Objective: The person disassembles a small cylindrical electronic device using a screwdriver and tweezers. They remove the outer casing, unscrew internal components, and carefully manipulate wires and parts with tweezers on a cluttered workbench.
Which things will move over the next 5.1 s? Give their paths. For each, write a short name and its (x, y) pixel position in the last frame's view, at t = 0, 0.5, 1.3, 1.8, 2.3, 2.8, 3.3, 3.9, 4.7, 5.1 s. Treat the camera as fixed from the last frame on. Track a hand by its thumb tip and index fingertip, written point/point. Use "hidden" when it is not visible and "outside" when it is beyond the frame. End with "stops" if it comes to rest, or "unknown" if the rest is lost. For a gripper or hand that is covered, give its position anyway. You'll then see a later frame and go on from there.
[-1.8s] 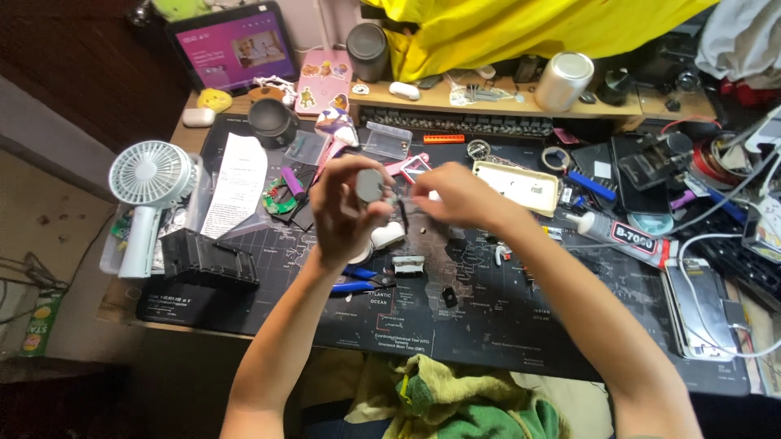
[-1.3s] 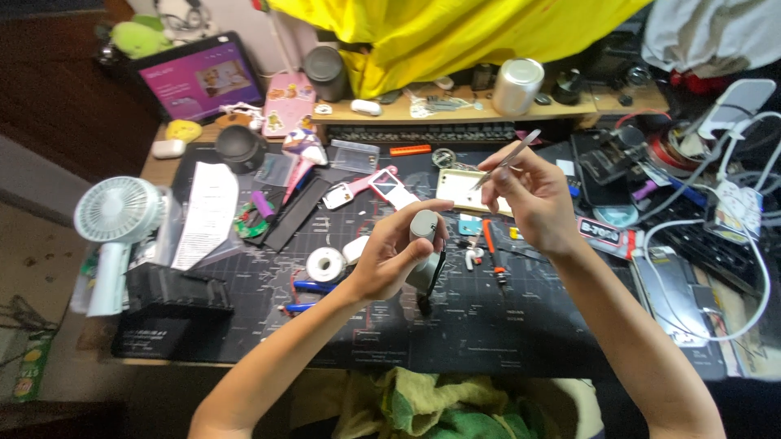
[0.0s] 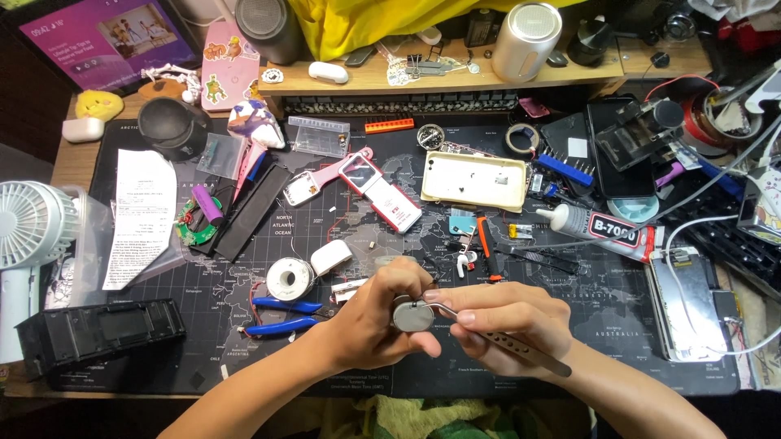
curved metal tweezers: (502, 338) (498, 339) (503, 331) (501, 333) (506, 319) stops

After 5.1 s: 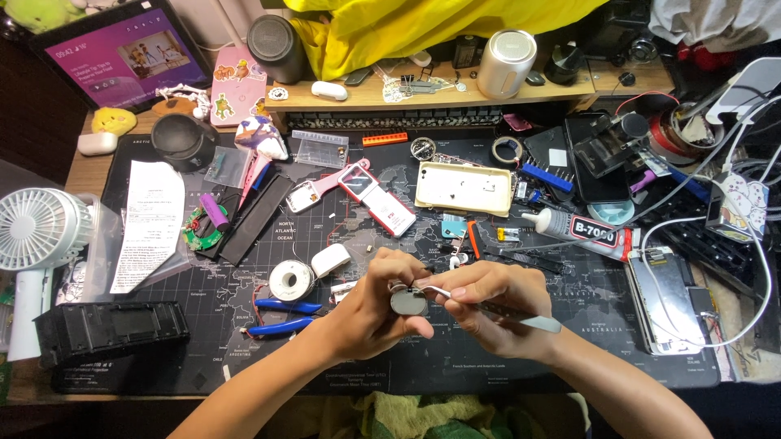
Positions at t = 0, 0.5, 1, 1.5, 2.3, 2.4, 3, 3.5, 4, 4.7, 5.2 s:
curved metal tweezers: (492, 309) (495, 317) (490, 327) (495, 323) (493, 327) (493, 328) (493, 327) (496, 329) (489, 330) (492, 326) (494, 325)
left hand: (425, 334)/(410, 284) (431, 328)/(407, 290) (430, 328)/(409, 293) (430, 328)/(410, 290) (431, 325)/(413, 295) (432, 324)/(414, 294) (437, 322)/(426, 286) (435, 316)/(427, 287) (434, 317)/(422, 290) (428, 318)/(415, 292) (428, 318)/(414, 290)
right hand: (453, 307)/(456, 298) (458, 309)/(462, 308) (451, 315)/(459, 314) (454, 315)/(465, 314) (454, 314)/(461, 316) (453, 313)/(461, 315) (455, 309)/(454, 310) (459, 306)/(457, 311) (451, 307)/(449, 310) (453, 312)/(463, 311) (454, 315)/(463, 311)

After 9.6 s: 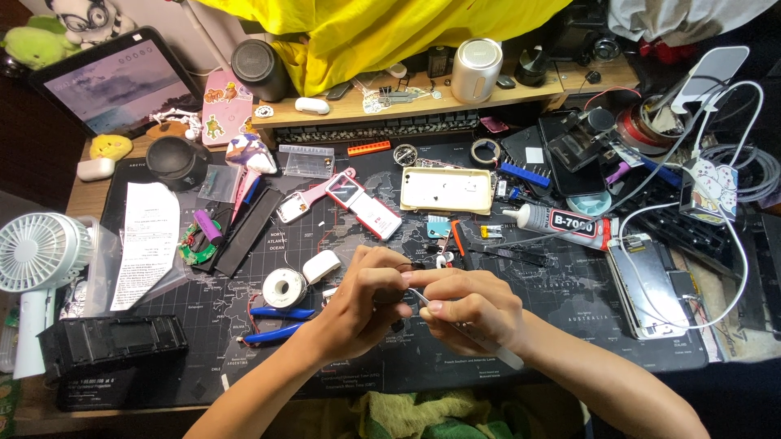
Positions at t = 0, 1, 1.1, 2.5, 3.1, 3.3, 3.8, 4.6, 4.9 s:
curved metal tweezers: (465, 328) (466, 327) (468, 327) (470, 324) (470, 327) (468, 327) (480, 303) (464, 319) (466, 323)
left hand: (406, 310)/(402, 287) (409, 306)/(407, 287) (409, 309)/(408, 288) (409, 308)/(406, 290) (409, 308)/(397, 292) (407, 306)/(397, 293) (409, 294)/(411, 271) (412, 310)/(395, 290) (414, 309)/(395, 289)
right hand: (428, 315)/(437, 314) (431, 316)/(440, 314) (431, 318)/(440, 315) (432, 314)/(446, 314) (428, 315)/(445, 317) (432, 316)/(444, 316) (440, 287)/(444, 287) (424, 303)/(425, 302) (426, 304)/(426, 307)

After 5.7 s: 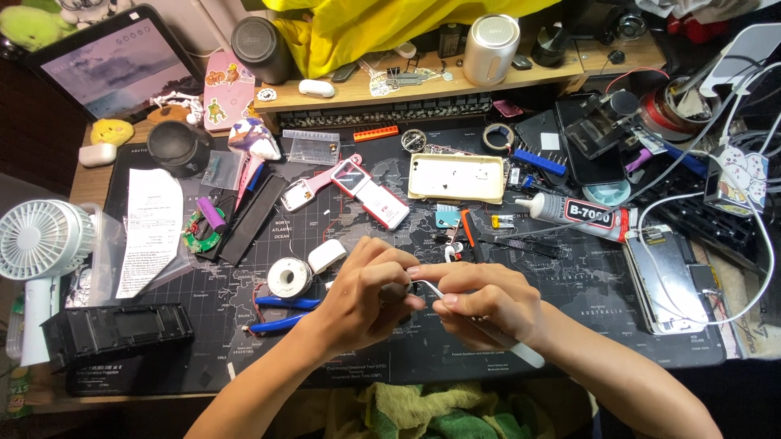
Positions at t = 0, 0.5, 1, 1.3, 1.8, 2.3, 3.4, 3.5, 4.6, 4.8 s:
curved metal tweezers: (482, 323) (474, 329) (478, 320) (479, 320) (474, 325) (474, 325) (473, 330) (474, 329) (481, 324) (499, 309)
right hand: (439, 299)/(441, 301) (433, 304)/(432, 307) (437, 303)/(440, 303) (438, 302)/(441, 305) (438, 299)/(436, 303) (434, 305)/(435, 310) (435, 312)/(450, 312) (435, 311)/(450, 312) (444, 309)/(452, 308) (458, 294)/(455, 293)

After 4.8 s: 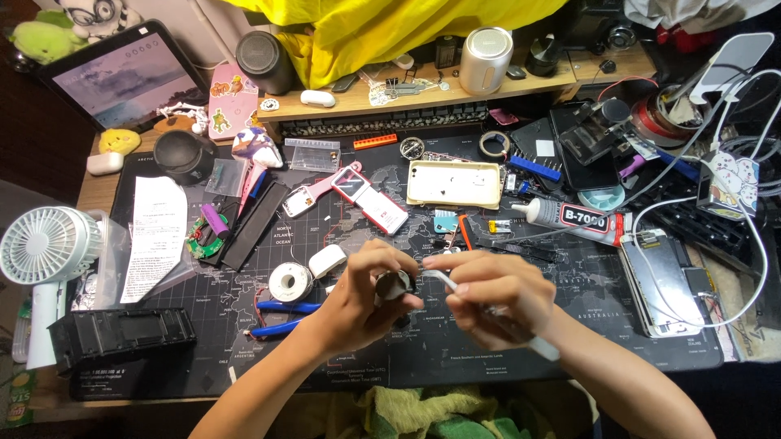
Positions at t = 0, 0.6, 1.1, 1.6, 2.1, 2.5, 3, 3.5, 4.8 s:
gray cylindrical electronic device: (393, 285) (405, 282) (406, 287) stops
curved metal tweezers: (494, 310) (485, 302) (477, 315) (477, 322) (476, 328) (478, 331) (484, 313) stops
left hand: (421, 300)/(401, 274) (420, 305)/(417, 266) stops
right hand: (454, 296)/(452, 295) (440, 288)/(444, 289) (439, 292)/(441, 293) (436, 295)/(438, 297) (434, 299)/(436, 301) (434, 302)/(436, 304) (438, 295)/(441, 296) (441, 293)/(446, 295) (443, 291)/(444, 293)

